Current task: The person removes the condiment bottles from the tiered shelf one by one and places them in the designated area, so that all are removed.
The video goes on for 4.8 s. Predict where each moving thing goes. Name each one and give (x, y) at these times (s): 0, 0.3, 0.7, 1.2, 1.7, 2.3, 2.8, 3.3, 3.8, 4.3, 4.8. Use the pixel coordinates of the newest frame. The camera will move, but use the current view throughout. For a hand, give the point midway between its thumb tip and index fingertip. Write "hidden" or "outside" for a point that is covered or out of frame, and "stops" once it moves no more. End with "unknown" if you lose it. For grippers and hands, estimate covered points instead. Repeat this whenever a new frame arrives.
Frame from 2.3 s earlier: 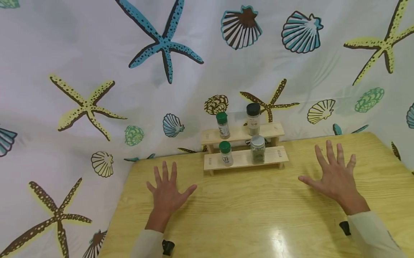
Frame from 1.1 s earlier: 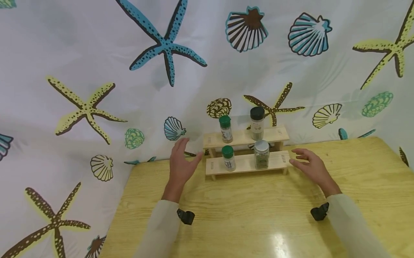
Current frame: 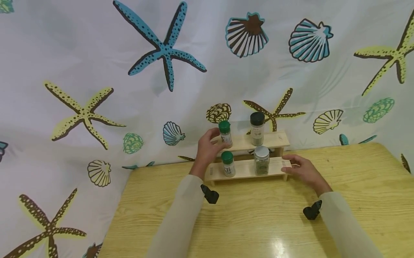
small green-capped spice bottle: (226, 133) (225, 134) (225, 134) (211, 136) (193, 159) (188, 186) (185, 191) stops
left hand: (213, 134) (214, 132) (214, 133) (202, 136) (186, 156) (181, 180) (178, 186) (175, 183) (178, 159) (211, 131) (235, 120)

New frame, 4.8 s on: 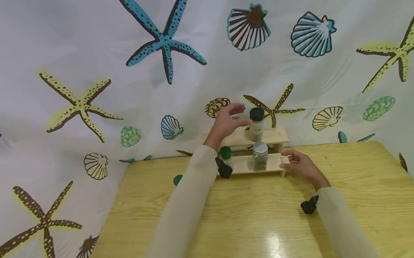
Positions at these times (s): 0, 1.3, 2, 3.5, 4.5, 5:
tall black-capped spice bottle: (257, 124) (257, 119) (241, 119) (155, 178) (161, 186) (162, 188)
left hand: (234, 115) (244, 116) (228, 115) (150, 171) (156, 178) (151, 173)

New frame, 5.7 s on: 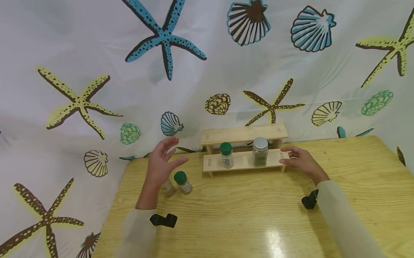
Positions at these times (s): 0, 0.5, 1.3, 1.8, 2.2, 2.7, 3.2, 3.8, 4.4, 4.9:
small green-capped spice bottle: (227, 155) (227, 155) (227, 154) (227, 152) (219, 160) (198, 185) (184, 200) (180, 202) stops
left hand: (174, 145) (200, 145) (217, 151) (217, 149) (211, 156) (191, 178) (178, 191) (175, 193) (169, 189) (172, 176)

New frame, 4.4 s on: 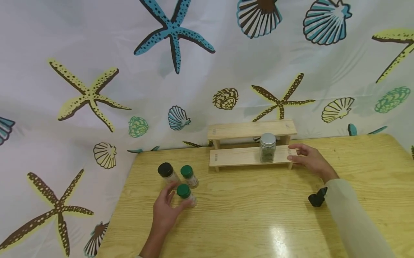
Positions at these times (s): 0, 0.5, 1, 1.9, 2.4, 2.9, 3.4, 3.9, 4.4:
glass herb jar with silver lid: (267, 147) (267, 147) (267, 147) (267, 147) (267, 147) (267, 150) (255, 148) (227, 151) (180, 166)
left hand: (175, 183) (178, 169) (214, 142) (253, 141) (254, 144) (253, 146) (243, 145) (218, 148) (176, 161)

